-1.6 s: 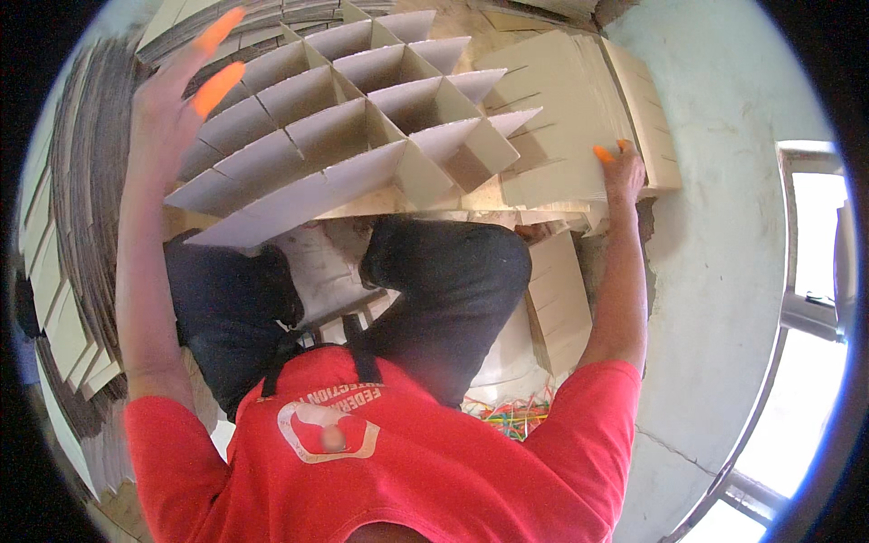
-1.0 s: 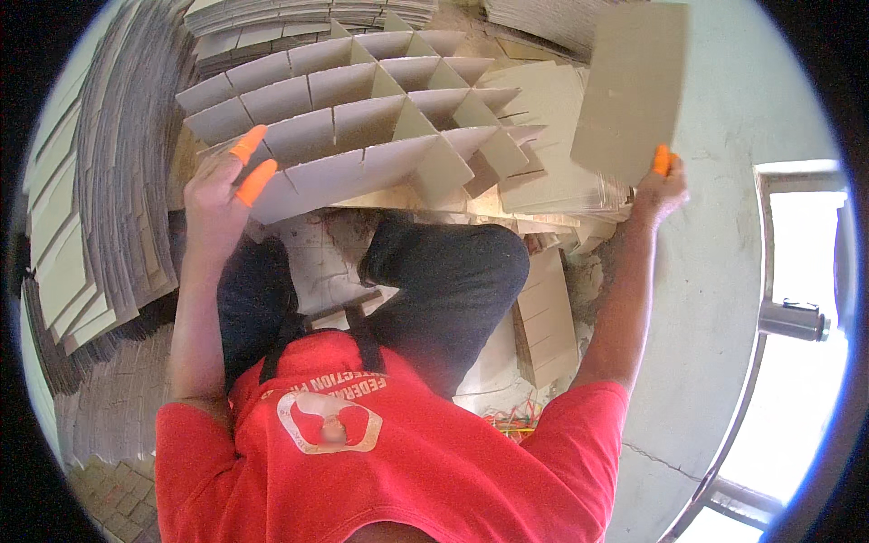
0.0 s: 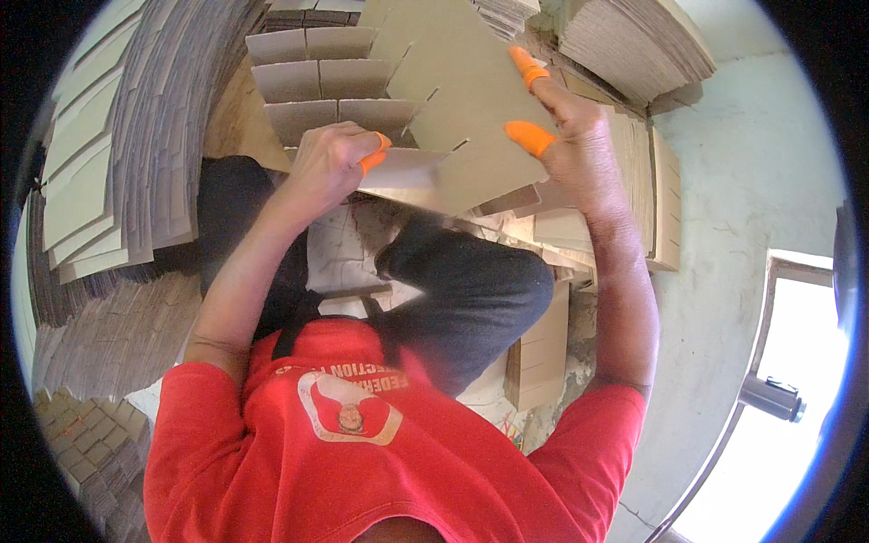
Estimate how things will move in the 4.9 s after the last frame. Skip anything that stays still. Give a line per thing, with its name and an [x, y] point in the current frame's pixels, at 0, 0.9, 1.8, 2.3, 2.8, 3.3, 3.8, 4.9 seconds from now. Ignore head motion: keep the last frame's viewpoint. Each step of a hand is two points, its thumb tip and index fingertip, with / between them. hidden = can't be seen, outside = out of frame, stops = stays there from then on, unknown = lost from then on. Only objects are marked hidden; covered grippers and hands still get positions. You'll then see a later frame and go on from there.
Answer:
cardboard divider grid: [367, 102] [426, 109] [442, 112] [351, 98] [323, 98] [431, 92] [417, 104] [411, 94]
short slotted cardboard sheet: [455, 102] [413, 103] [430, 125] hidden hidden hidden hidden hidden
short slotted cardboard sheet: [592, 176] [592, 176] [669, 139] [474, 80] [423, 73] [372, 94] [358, 112] hidden
left hand: [380, 155]/[381, 145] [382, 150]/[384, 137] [329, 150]/[330, 118] [343, 160]/[347, 145] [343, 158]/[349, 145] [347, 153]/[346, 145] [351, 151]/[353, 140] [355, 69]/[380, 62]
right hand: [511, 130]/[517, 65] [449, 182]/[441, 161] [673, 197]/[690, 190] [567, 114]/[593, 64] [503, 97]/[523, 42] [407, 125]/[403, 74] [391, 167]/[380, 122] [456, 112]/[456, 103]

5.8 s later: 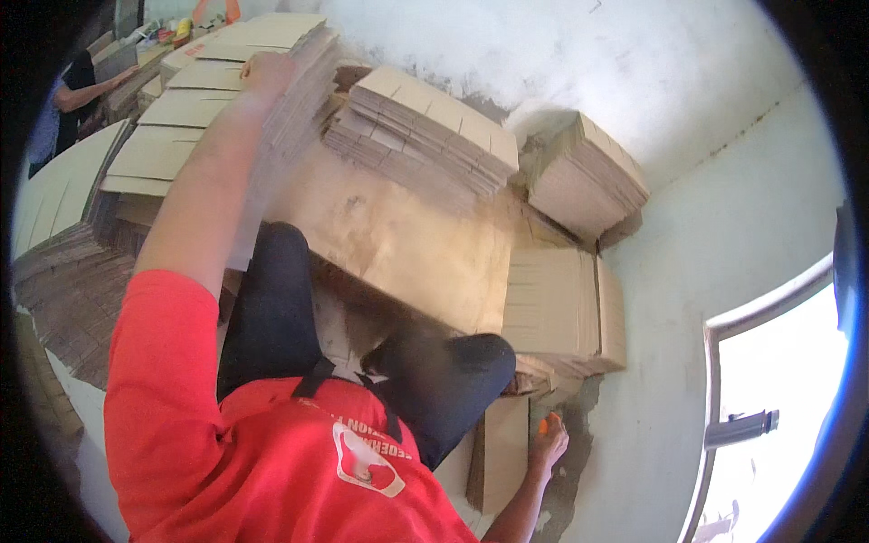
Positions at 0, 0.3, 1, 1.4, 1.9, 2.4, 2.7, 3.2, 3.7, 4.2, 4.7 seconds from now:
short slotted cardboard sheet: [546, 299] [546, 299] [551, 298] [609, 265] [587, 217] [570, 209] [570, 214] [557, 212] stops
long slotted cardboard strip: [434, 115] [434, 115] [434, 115] [436, 121] [443, 125] [423, 150] [420, 181] [432, 244] [425, 247] [434, 249] [436, 264]
long slotted cardboard strip: hidden hidden hidden hidden hidden hidden [443, 118] [443, 118] [431, 122] [448, 156] [450, 184]
left hand: [276, 76]/[272, 74] [344, 61]/[338, 49] [441, 171]/[438, 163] [453, 142]/[463, 128] [468, 141]/[480, 135] [459, 183]/[471, 174] [465, 215]/[474, 206] [479, 189]/[490, 159] [456, 139]/[462, 132] [471, 186]/[484, 176] [472, 219]/[478, 212]
right hand: [547, 420]/[553, 415] [569, 410]/[571, 406] [573, 329]/[583, 327] [614, 329]/[619, 329] [585, 275]/[590, 276] [541, 269]/[546, 274] [538, 262]/[530, 262] [514, 266]/[515, 270] [503, 261]/[506, 263] [512, 265]/[515, 269] [535, 263]/[536, 267]

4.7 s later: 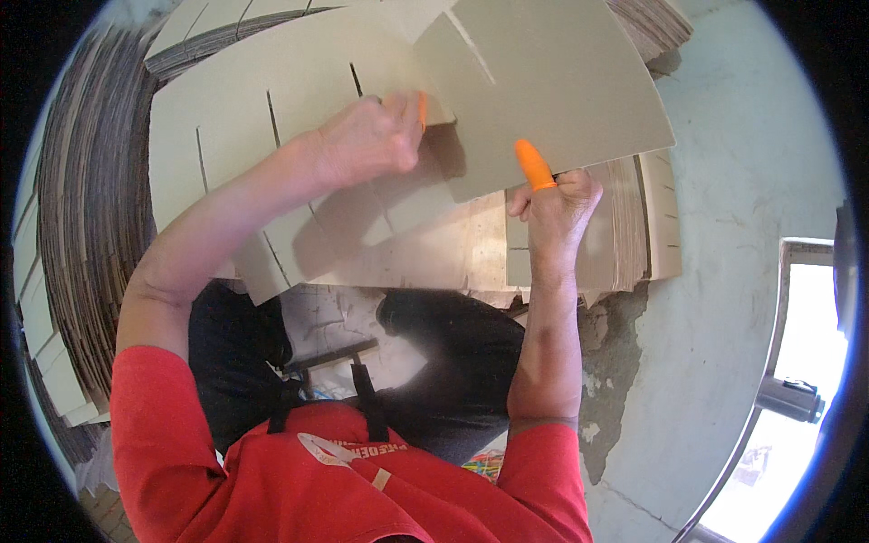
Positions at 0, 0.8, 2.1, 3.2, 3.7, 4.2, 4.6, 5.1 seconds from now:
short slotted cardboard sheet: [543, 88] [514, 87] [516, 91] [504, 86] [511, 90] [516, 87] [506, 128] [529, 207]
long slotted cardboard strip: [353, 238] hidden hidden hidden hidden hidden [397, 266] [414, 242]
long slotted cardboard strip: [299, 115] [329, 183] hidden hidden hidden hidden [404, 225] [414, 185]
long slotted cardboard strip: [244, 14] [267, 18] [328, 146] [354, 167] [361, 176] [385, 188] [405, 199] [376, 175]
long slotted cardboard strip: hidden hidden [268, 15] [251, 29] [278, 29] [366, 124] [391, 151] [345, 137]
left hand: [386, 134]/[391, 119] [324, 15]/outside [429, 186]/[430, 166] [346, 8]/outside [370, 21]/outside [443, 165]/[446, 148] [374, 138]/[361, 66] [290, 250]/[304, 192]
right hand: [525, 181]/[528, 193] [512, 180]/[497, 172] [513, 152]/[513, 167] [504, 162]/[506, 178] [497, 168]/[508, 174] [510, 171]/[571, 110] [501, 66]/[490, 47] [604, 194]/[615, 164]

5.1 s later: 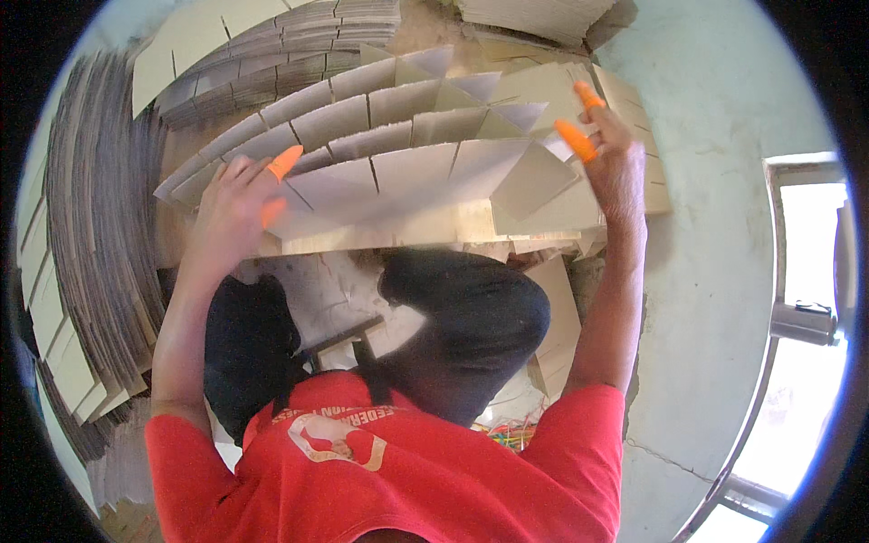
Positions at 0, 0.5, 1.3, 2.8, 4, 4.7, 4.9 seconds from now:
short slotted cardboard sheet: [496, 143] [456, 140] stops
long slotted cardboard strip: [394, 190] [359, 194] [356, 187] [373, 211] [374, 214] [357, 208] [353, 212]
long slotted cardboard strip: [387, 138] [360, 144] [337, 162] stops
long slotted cardboard strip: [319, 98] [319, 98] [315, 80] [282, 97] stops
short slotted cardboard sheet: [550, 122] [550, 122] [568, 136] [471, 102] [379, 144] [392, 157] [392, 157]
short slotted cardboard sheet: hidden hidden hidden [533, 218] [533, 218] [567, 136] [604, 113]
left hand: [281, 213]/[288, 157] [248, 180]/[255, 164] [239, 85]/[243, 83] [347, 205]/[340, 195] [354, 200]/[351, 200] [294, 226]/[288, 199] [286, 225]/[279, 200]
right hand: [564, 118]/[570, 91] [528, 165]/[518, 138] [600, 178]/[618, 185] [561, 106]/[586, 43] [455, 192]/[420, 148] [596, 173]/[635, 154] [643, 157]/[663, 148]

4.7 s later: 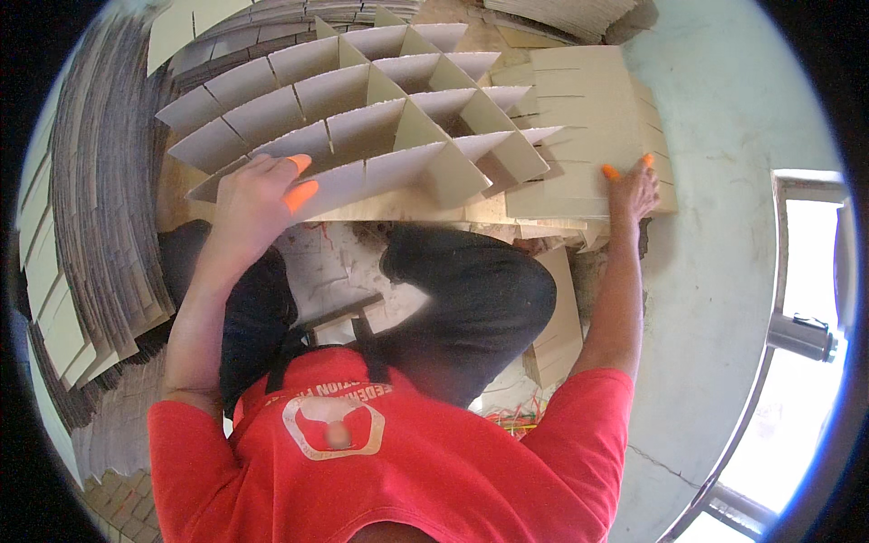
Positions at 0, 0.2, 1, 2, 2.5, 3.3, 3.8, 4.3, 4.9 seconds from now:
long slotted cardboard strip: [373, 176] [370, 180] [349, 188] stops
long slotted cardboard strip: [339, 92] [339, 92] [339, 92] [339, 92] [339, 92] [284, 116] [292, 108] [312, 100] [312, 100]
short slotted cardboard sheet: [584, 129] [623, 109] [355, 82] [352, 81] [340, 85] [363, 100] [336, 117] [340, 138] [340, 138]
short slotted cardboard sheet: hidden hidden hidden hidden hidden hidden [558, 134] [558, 134] [586, 132]
left hand: [308, 189]/[305, 161] [300, 187]/[296, 160] [311, 188]/[308, 177] [304, 184]/[305, 182] [315, 182]/[316, 173] [260, 114]/[259, 104] [263, 109]/[264, 95] [242, 114]/[236, 87] [215, 202]/[190, 178]
right hand: [609, 169]/[649, 155] [657, 157]/[677, 151] [490, 81]/outside [479, 103]/[478, 17] [450, 104]/[451, 19] [469, 123]/[467, 44] [404, 158]/[379, 84] [526, 124]/[533, 95] [606, 171]/[630, 162]

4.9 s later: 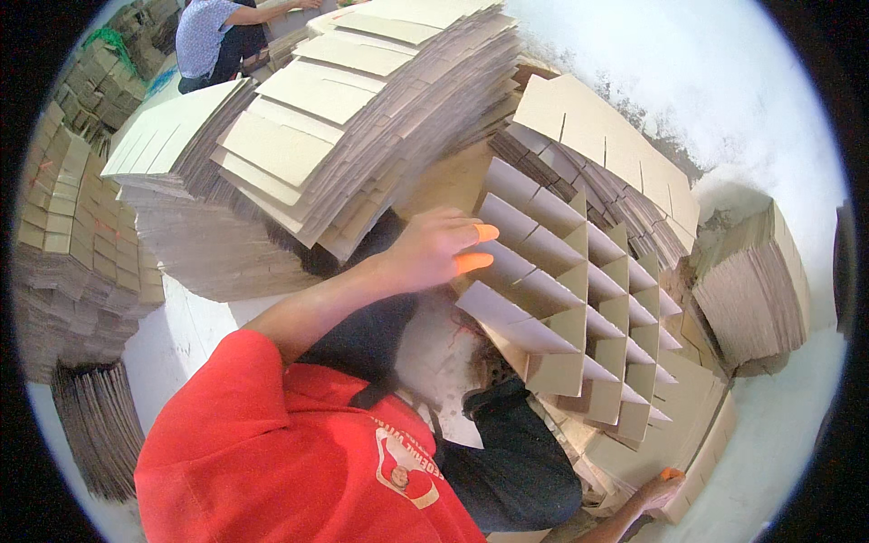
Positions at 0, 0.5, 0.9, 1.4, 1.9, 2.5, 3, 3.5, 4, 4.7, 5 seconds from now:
long slotted cardboard strip: [550, 346] [550, 346] [550, 346] [543, 346] [509, 324] [505, 317] [508, 319] [507, 316] [510, 316] [512, 318] [518, 318]
short slotted cardboard sheet: [672, 428] [664, 425] [669, 423] [692, 346] [609, 294] [593, 284] [561, 271] [556, 266] [563, 273] [554, 269] [562, 268]
left hand: [486, 262]/[496, 233] [473, 257]/[482, 242] [485, 262]/[498, 243] [482, 298]/[494, 283] [488, 303]/[496, 293] [492, 298]/[496, 291] [493, 300]/[497, 293] [497, 296]/[500, 289] [495, 294]/[500, 287] [497, 296]/[501, 289] [501, 303]/[504, 295]
right hand: [660, 464]/[679, 468] [655, 460]/[668, 463] [679, 465]/[678, 474] [728, 405]/[767, 380] [654, 333]/[693, 287] [633, 333]/[665, 294] [583, 322]/[601, 283] [578, 309]/[586, 275] [582, 306]/[589, 283] [563, 333]/[588, 265] [576, 319]/[595, 249]

